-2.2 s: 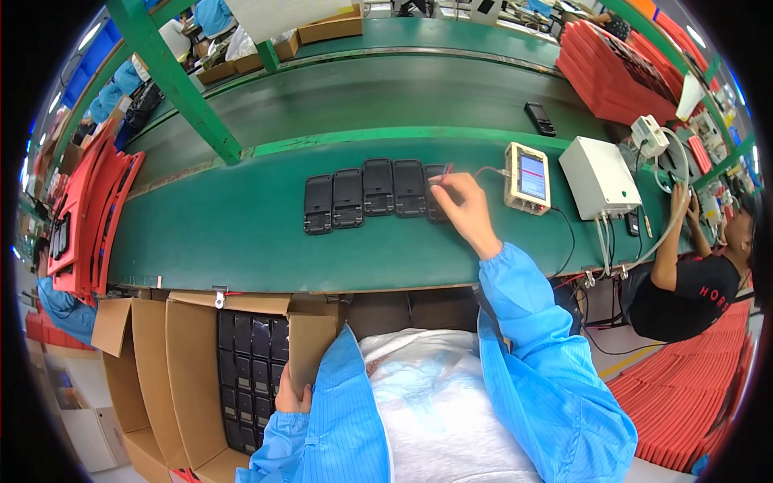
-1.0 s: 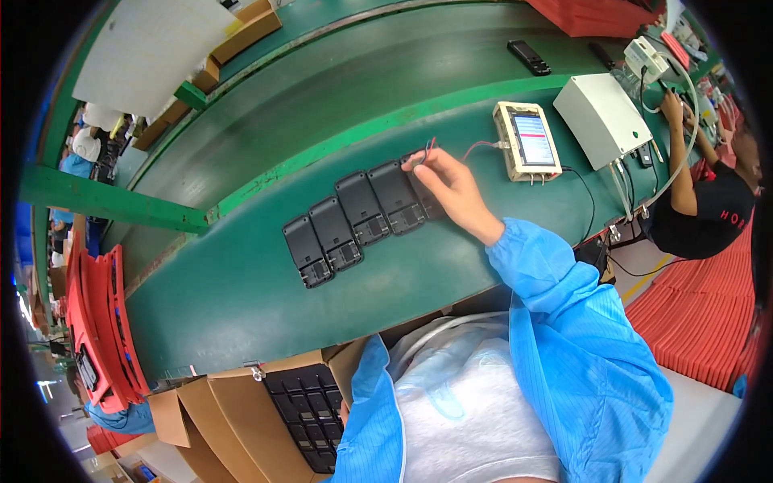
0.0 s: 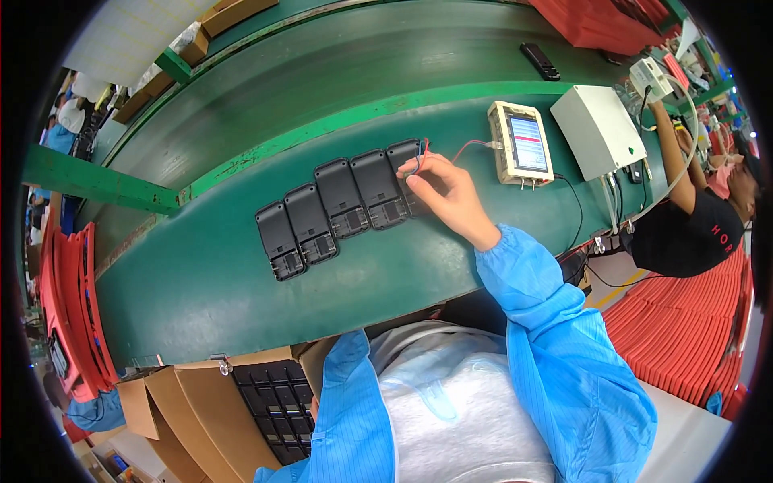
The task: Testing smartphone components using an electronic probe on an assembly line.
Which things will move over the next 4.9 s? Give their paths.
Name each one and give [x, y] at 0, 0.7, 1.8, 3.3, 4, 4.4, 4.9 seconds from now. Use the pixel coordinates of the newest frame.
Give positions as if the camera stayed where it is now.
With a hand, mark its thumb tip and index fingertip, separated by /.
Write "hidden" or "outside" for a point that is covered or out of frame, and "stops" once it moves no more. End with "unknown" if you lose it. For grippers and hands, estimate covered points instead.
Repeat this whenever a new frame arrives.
right hand: [408, 182]/[403, 172] [439, 202]/[437, 181] [450, 211]/[443, 208] [709, 244]/[708, 230] [633, 172]/[633, 162] [450, 146]/[443, 139] [424, 152]/[423, 153]

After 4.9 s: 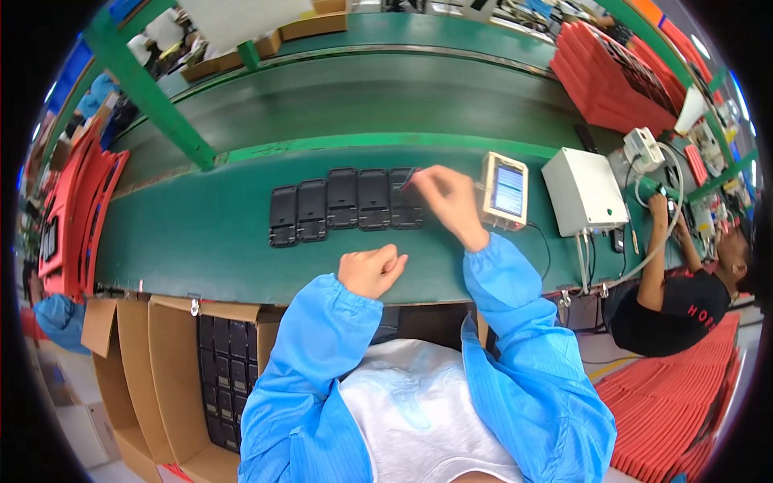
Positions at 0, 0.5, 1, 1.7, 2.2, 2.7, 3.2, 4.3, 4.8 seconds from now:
black phone-like device: [406, 198] [406, 194] [398, 114] stops
black phone-like device: [373, 199] [373, 199] [380, 197] [388, 193] stops
test probe with red and blue wires: [405, 186] [410, 171] [441, 155] [392, 185] [390, 186] [388, 187] [387, 188] [387, 187] [391, 183]
left hand: [403, 259]/[385, 269] [406, 235]/[406, 221] [403, 146]/[398, 130] [408, 251]/[405, 220] [409, 249]/[407, 217] unknown
right hand: [418, 178]/[419, 181] [415, 178]/[416, 172] [443, 158]/[441, 159] [396, 190]/[396, 184] [396, 190]/[394, 186] [394, 192]/[392, 187] [393, 193]/[391, 189] [391, 195]/[390, 189] [398, 187]/[395, 182]

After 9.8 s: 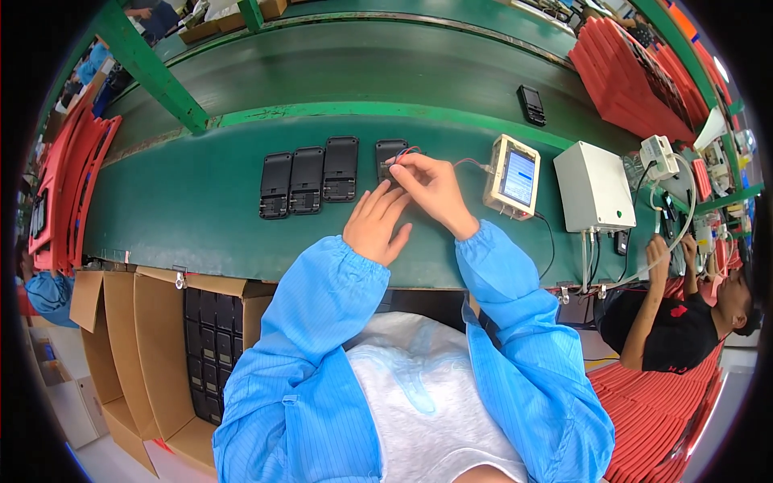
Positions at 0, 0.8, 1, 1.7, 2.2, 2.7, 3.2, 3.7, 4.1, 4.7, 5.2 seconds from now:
black phone-like device: [391, 167] [394, 168] [386, 136] [378, 75] stops
black phone-like device: [341, 169] [341, 169] [341, 169] [341, 168] [383, 157] [392, 153] [411, 169] stops
black phone-like device: [307, 180] [307, 180] [307, 180] [307, 176] [349, 160] [364, 155] [375, 168] stops
black phone-like device: [275, 185] [275, 185] [275, 185] [275, 181] [317, 162] [333, 157] [340, 165] stops
test probe with red and blue wires: [389, 163] [422, 137] [422, 138] [413, 145] [422, 147] [430, 146] [411, 145] [408, 144] [408, 148] [405, 152] [404, 153]
left hand: [405, 227]/[407, 193] [403, 219]/[406, 197] [391, 164]/[392, 159] [327, 196]/[315, 148] [372, 202]/[361, 137] [393, 196]/[390, 145] [383, 195]/[384, 146] [393, 205]/[392, 156] stops
right hand: [392, 170]/[392, 166] [424, 139]/[423, 141] [425, 140]/[423, 141] [414, 147]/[415, 147] [422, 148]/[422, 149] [431, 148]/[431, 147] [414, 156]/[414, 152] [410, 152]/[408, 150] [410, 158]/[408, 156] stops

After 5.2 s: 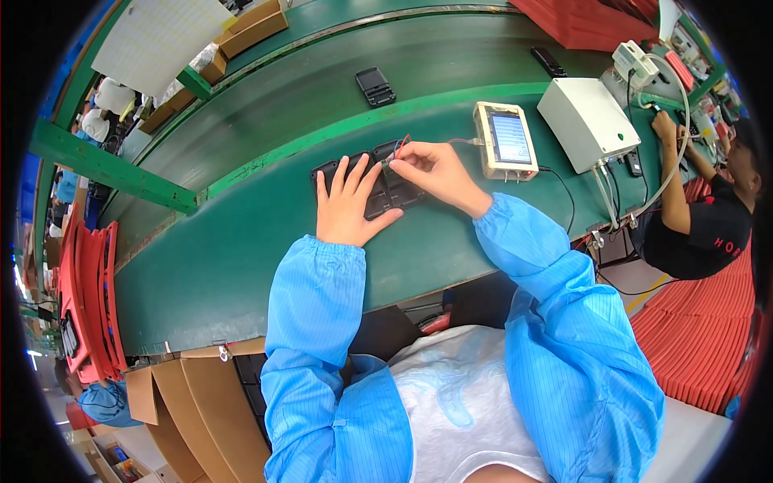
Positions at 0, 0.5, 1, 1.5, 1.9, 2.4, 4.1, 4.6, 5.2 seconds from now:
test probe with red and blue wires: [389, 159] [387, 158] [389, 164] [389, 165] [388, 165] [388, 164] [386, 168] [386, 168] [412, 127]
right hand: [393, 166]/[393, 164] [392, 166]/[391, 160] [392, 172]/[396, 168] [391, 173]/[396, 170] [391, 173]/[397, 172] [392, 172]/[397, 171] [389, 176]/[394, 172] [389, 177]/[393, 171] [414, 129]/[412, 129]

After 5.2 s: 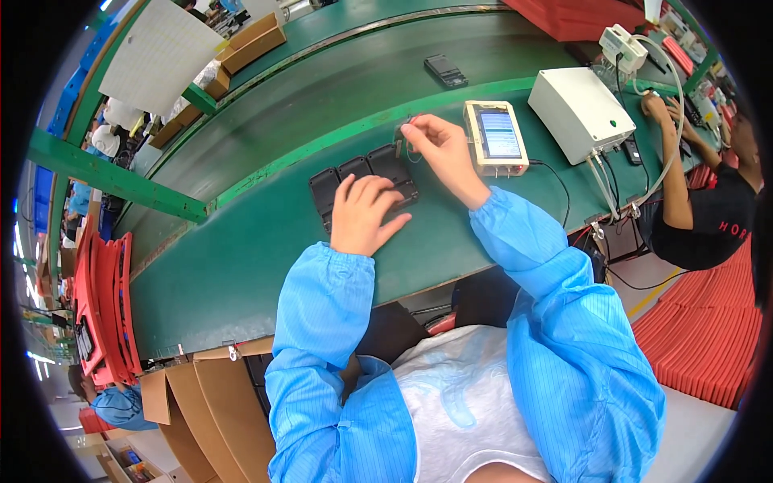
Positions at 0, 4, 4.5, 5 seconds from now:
test probe with red and blue wires: [402, 130] [391, 160] stops
right hand: [404, 132]/[403, 133] [394, 169]/[393, 163] [390, 169]/[394, 164] [396, 169]/[400, 164]

